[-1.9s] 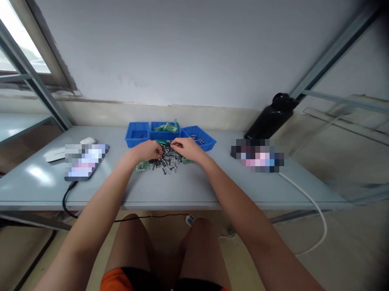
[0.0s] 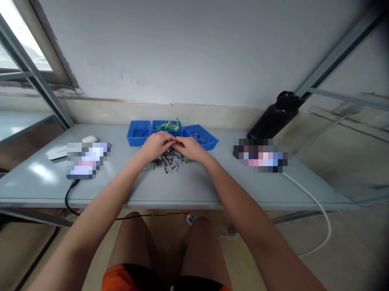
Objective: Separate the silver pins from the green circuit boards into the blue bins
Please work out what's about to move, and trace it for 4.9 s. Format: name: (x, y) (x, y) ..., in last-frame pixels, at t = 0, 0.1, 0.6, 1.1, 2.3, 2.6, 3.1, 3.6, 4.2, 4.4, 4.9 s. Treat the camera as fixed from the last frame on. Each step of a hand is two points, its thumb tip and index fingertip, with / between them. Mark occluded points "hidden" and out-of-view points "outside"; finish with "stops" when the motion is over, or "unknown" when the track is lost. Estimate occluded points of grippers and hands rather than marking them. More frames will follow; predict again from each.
left hand: (173, 141)/(177, 141) (172, 138)/(175, 138) (167, 138)/(169, 140) (168, 138)/(168, 140) (170, 141)/(171, 143) (173, 134)/(176, 134) (173, 137)/(175, 137) (169, 139)/(170, 138) (170, 136)/(169, 137) (170, 141)/(169, 142) (171, 137)/(170, 137)
right hand: (173, 145)/(173, 148) (173, 143)/(173, 147) (176, 136)/(173, 139) (177, 135)/(175, 137) (178, 132)/(175, 133) (178, 130)/(176, 132) (173, 139)/(175, 143) (174, 141)/(173, 142) (174, 137)/(172, 138) (175, 137)/(173, 138) (172, 141)/(171, 143)

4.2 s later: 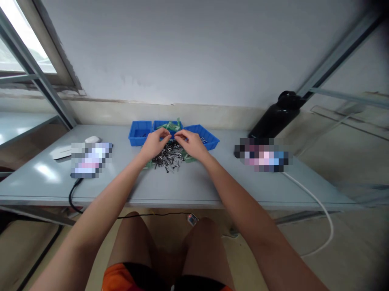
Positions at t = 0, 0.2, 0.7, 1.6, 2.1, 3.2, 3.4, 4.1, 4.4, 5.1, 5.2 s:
silver pin: (173, 137) (173, 138) (174, 138) (174, 137) (185, 129) hidden hidden hidden hidden hidden hidden
left hand: (171, 136)/(170, 137) (172, 141)/(170, 142) (172, 137)/(171, 137) (169, 136)/(171, 137) (168, 136)/(169, 132) (169, 149)/(170, 151) (170, 149)/(171, 151) (171, 149)/(172, 150) (170, 148)/(172, 147) (169, 143)/(172, 144) (168, 141)/(171, 142)
right hand: (175, 137)/(173, 138) (176, 137)/(174, 138) (173, 141)/(172, 143) (179, 136)/(178, 139) (187, 134)/(185, 137) (180, 148)/(179, 151) (181, 147)/(179, 151) (180, 146)/(178, 149) (179, 143)/(178, 144) (175, 141)/(173, 143) (175, 141)/(173, 142)

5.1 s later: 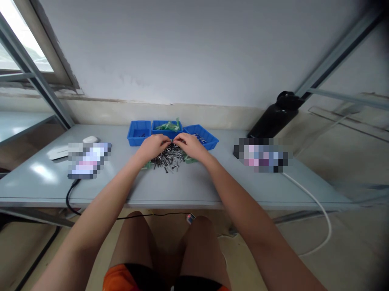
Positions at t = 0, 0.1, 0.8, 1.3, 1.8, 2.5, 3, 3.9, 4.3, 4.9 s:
right hand: (174, 141)/(173, 143) (174, 141)/(173, 143) (177, 136)/(174, 137) (173, 142)/(172, 146) (173, 139)/(171, 139) (176, 139)/(173, 141) (178, 138)/(175, 141) (174, 141)/(172, 143) (174, 139)/(173, 144) (178, 134)/(178, 138)

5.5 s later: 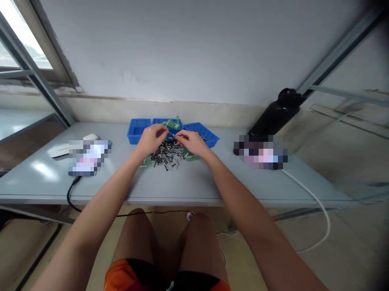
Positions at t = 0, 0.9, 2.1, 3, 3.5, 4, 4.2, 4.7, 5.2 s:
left hand: (167, 133)/(168, 135) (166, 139)/(168, 140) (168, 132)/(168, 134) (168, 138)/(169, 138) (169, 136)/(169, 137) (168, 135)/(169, 135) (168, 135)/(169, 135) (166, 134)/(168, 136) (169, 141)/(172, 142)
right hand: (175, 138)/(174, 140) (177, 134)/(176, 135) (176, 136)/(175, 137) (174, 136)/(173, 136) (178, 134)/(176, 136) (178, 136)/(175, 138) (177, 136)/(175, 138) (174, 140)/(174, 136) (195, 128)/(194, 130)

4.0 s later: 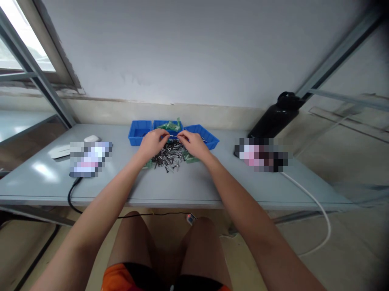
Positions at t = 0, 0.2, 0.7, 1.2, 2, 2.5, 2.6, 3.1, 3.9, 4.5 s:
silver pin: hidden hidden hidden hidden hidden hidden (174, 143) (173, 132) (175, 137) (173, 140)
left hand: (169, 136)/(170, 136) (169, 136)/(170, 136) (167, 135)/(169, 137) (170, 142)/(172, 143) (163, 146)/(165, 145) (169, 144)/(172, 143) (169, 143)/(172, 143) (167, 133)/(169, 135) (176, 138)/(176, 136) (172, 143)/(171, 144)
right hand: (178, 137)/(176, 139) (178, 137)/(176, 139) (175, 141)/(175, 137) (196, 129)/(194, 132) (177, 150)/(179, 152) (178, 146)/(177, 149) (177, 145)/(176, 148) (179, 137)/(177, 139) (175, 139)/(174, 144) (176, 137)/(173, 139)

